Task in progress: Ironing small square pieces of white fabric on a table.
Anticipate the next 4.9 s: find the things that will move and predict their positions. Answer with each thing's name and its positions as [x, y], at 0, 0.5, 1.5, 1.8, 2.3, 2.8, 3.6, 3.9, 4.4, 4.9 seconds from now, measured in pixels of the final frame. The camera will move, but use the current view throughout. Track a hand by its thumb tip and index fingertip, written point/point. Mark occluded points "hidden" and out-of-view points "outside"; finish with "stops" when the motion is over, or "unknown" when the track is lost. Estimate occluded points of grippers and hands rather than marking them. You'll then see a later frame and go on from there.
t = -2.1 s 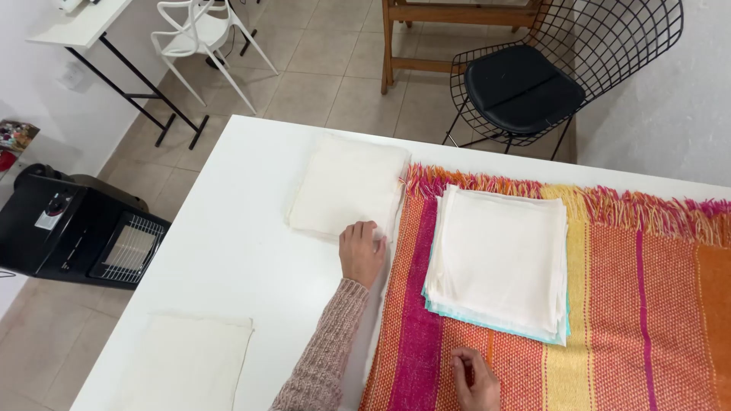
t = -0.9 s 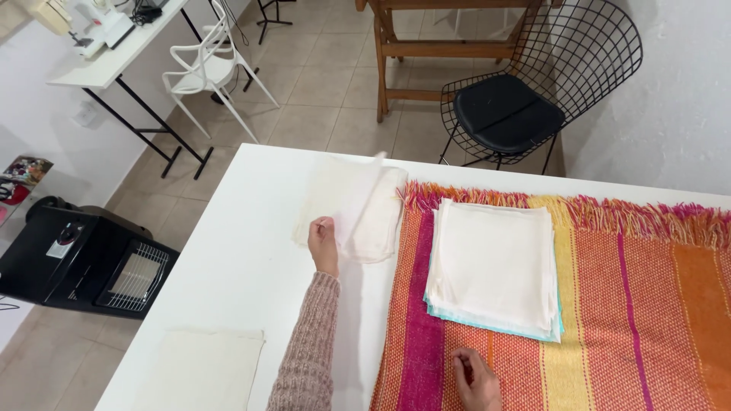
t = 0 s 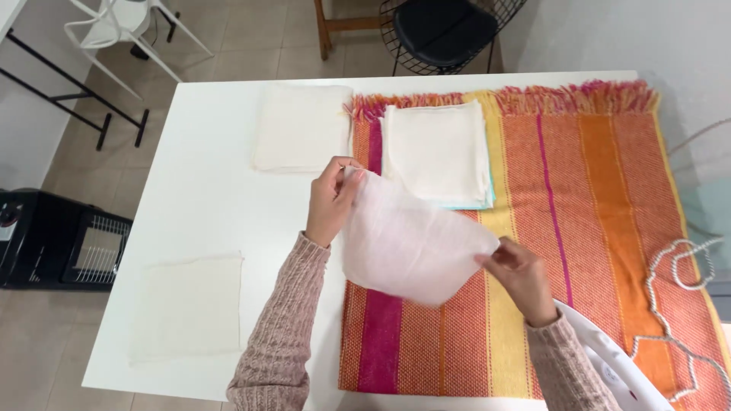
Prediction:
thin white fabric square: [411, 241] [470, 290] [445, 293] [449, 293] [444, 297] [450, 299] [452, 299] [450, 300] [445, 302] [439, 305]
white and magenta iron: [605, 363] [605, 363] [605, 363] [605, 363] [605, 363] [605, 363] [605, 363] [602, 347] [498, 305] [466, 321]
left hand: [357, 172]/[359, 168] [407, 242]/[415, 234] [406, 345]/[388, 317] [407, 346]/[387, 318] [403, 353]/[381, 321] [490, 252]/[494, 238] [484, 244]/[487, 224] [412, 253]/[411, 236] [400, 249]/[398, 232] [371, 240]/[366, 224]
right hand: [476, 263]/[486, 247] [462, 358]/[461, 355] [499, 363]/[503, 362] [492, 356]/[502, 358] [495, 361]/[503, 371] [496, 361]/[506, 371] [566, 350]/[582, 334] [612, 352]/[603, 332] [488, 309]/[507, 305] [451, 335]/[473, 323]

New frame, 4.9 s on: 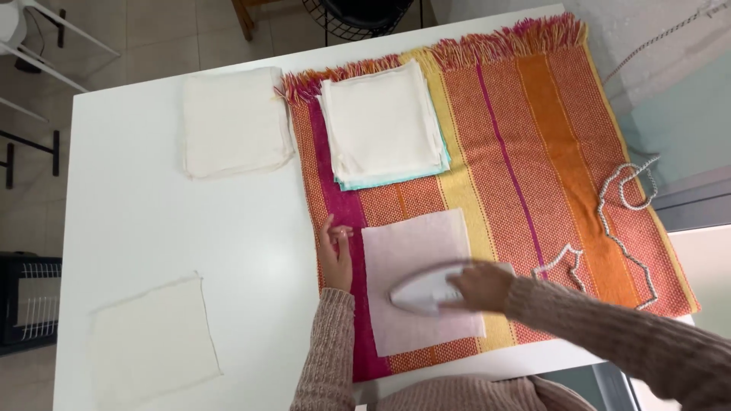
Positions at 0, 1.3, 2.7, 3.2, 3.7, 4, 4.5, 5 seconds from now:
white and magenta iron: [450, 288] [452, 227] [471, 271] [527, 201] [538, 200] stops
left hand: [341, 231]/[333, 214] [317, 280]/[311, 262] [331, 298]/[321, 280] [373, 240]/[357, 214] [376, 233]/[373, 227] [374, 229]/[371, 225] [372, 228]/[370, 225] [361, 229]/[367, 223]
right hand: [440, 307]/[458, 289] [433, 220]/[455, 212] [451, 271]/[476, 262] [508, 176]/[534, 142] [451, 221]/[455, 209] [457, 217]/[457, 205] [457, 212]/[457, 206] [461, 211]/[461, 207]

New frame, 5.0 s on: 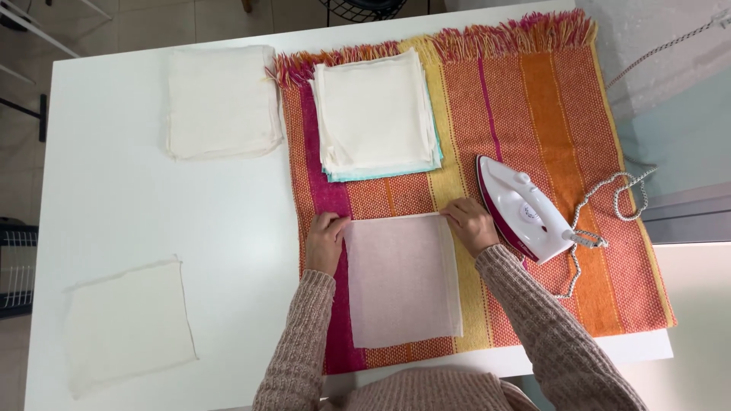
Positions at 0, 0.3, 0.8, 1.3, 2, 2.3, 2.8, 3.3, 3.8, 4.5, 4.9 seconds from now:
white and magenta iron: [524, 210] [524, 210] [524, 210] [522, 203] [493, 205] [485, 200] [463, 200] [441, 201] [424, 203] [391, 210] [390, 209]
left hand: [342, 226]/[348, 221] [392, 232]/[398, 217] [445, 250]/[439, 217] [444, 251]/[440, 218] [421, 232]/[419, 207] [386, 216]/[393, 209] [374, 220]/[379, 213] [341, 223]/[345, 219] [337, 223]/[340, 220] [306, 237]/[296, 211] [311, 238]/[305, 211]
right hand: [445, 213]/[446, 210] [445, 213]/[444, 211] [449, 208]/[449, 204] [502, 189]/[523, 185] [483, 213]/[492, 194] [475, 213]/[484, 195] [451, 212]/[465, 196] [425, 211]/[443, 197] [410, 214]/[427, 196] [376, 219]/[391, 199] [374, 216]/[390, 197]

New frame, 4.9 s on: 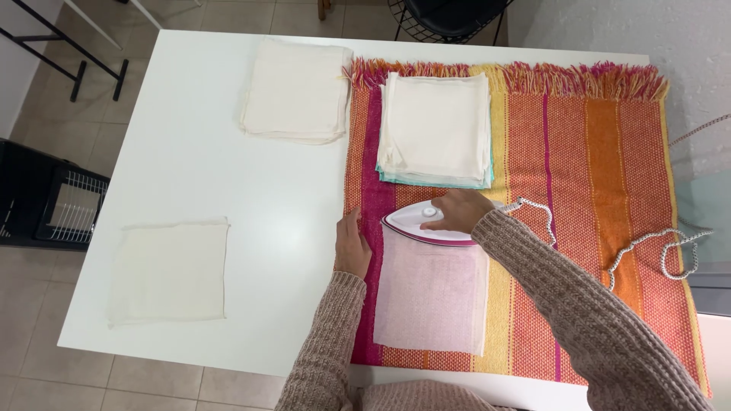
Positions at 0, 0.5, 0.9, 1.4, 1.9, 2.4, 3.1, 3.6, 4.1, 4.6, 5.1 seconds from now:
thin white fabric square: [432, 287] [432, 287] [432, 287] [432, 287] [432, 287] [432, 287] [439, 298] [451, 298] [513, 279] [444, 258] [445, 256]
white and magenta iron: [445, 221] [455, 226] [514, 237] [473, 232] [442, 228] [538, 235] [579, 235] stops
left hand: [358, 235]/[359, 207] [375, 237]/[388, 222] [373, 239]/[386, 223] [375, 241]/[387, 224] [366, 241]/[362, 208] [391, 227]/[390, 214] [468, 242]/[460, 237] [495, 251]/[494, 248] [432, 312]/[429, 312] [398, 318]/[396, 315] [399, 315]/[397, 313]
right hand: [424, 226]/[441, 212] [433, 224]/[450, 212] [494, 235]/[511, 220] [448, 237]/[464, 219] [415, 233]/[436, 216] [518, 230]/[535, 218] [516, 330]/[524, 317] [468, 336]/[477, 340] [516, 209]/[517, 198] [487, 283]/[487, 283] [502, 313]/[502, 313]

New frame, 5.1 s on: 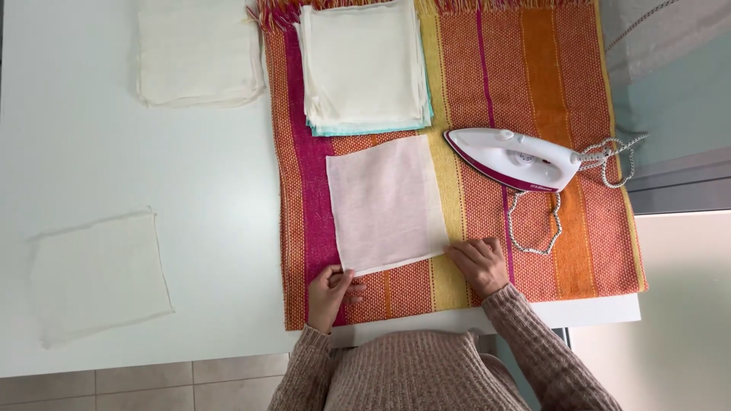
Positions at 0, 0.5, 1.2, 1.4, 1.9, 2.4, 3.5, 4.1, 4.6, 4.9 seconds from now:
thin white fabric square: [386, 204] [393, 238] [395, 246] stops
white and magenta iron: [515, 159] [515, 159] [515, 159] [515, 159] [515, 159] [515, 159] [515, 159] [511, 159] [497, 181] [483, 177]
left hand: [349, 272]/[349, 270] [352, 303]/[350, 299] [343, 188]/[344, 184] [342, 189]/[343, 182] [340, 186]/[341, 184] [337, 186]/[339, 182] [400, 194]/[408, 179] [438, 223]/[436, 190] [427, 224]/[426, 193] [403, 202]/[410, 184]
right hand: [448, 251]/[449, 250] [453, 299]/[454, 297] [427, 189]/[434, 178] [426, 192]/[429, 178] [433, 186]/[433, 179] [441, 182]/[440, 180] [452, 193]/[438, 187] [492, 148]/[507, 134] [483, 192]/[493, 171] [468, 187]/[479, 165]

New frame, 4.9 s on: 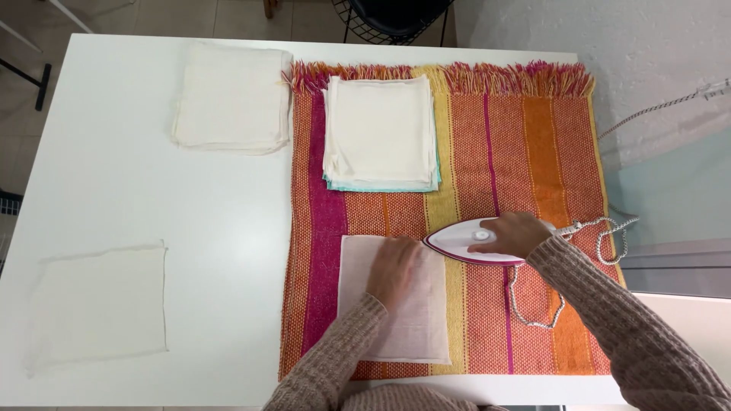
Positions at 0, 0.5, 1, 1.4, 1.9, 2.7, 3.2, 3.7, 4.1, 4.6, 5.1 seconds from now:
white and magenta iron: [489, 241] [475, 237] [459, 233] [442, 233] [418, 230] [390, 233] [386, 233] [381, 231] [419, 245] [477, 251] [402, 240]
left hand: [411, 257]/[420, 241] [392, 239]/[396, 238] [351, 239]/[357, 237] [345, 240]/[353, 238] [336, 243]/[349, 238] [312, 245]/[319, 226] [307, 246]/[311, 220] [307, 246]/[309, 220] [343, 258]/[346, 234] [343, 257]/[346, 235] [320, 250]/[317, 230]
right hand: [474, 249]/[485, 229] [460, 247]/[470, 229] [443, 241]/[455, 225] [424, 241]/[440, 227] [399, 240]/[415, 222] [365, 240]/[386, 221] [361, 240]/[382, 222] [356, 234]/[378, 219] [394, 240]/[413, 228] [455, 246]/[474, 234] [376, 244]/[397, 229]

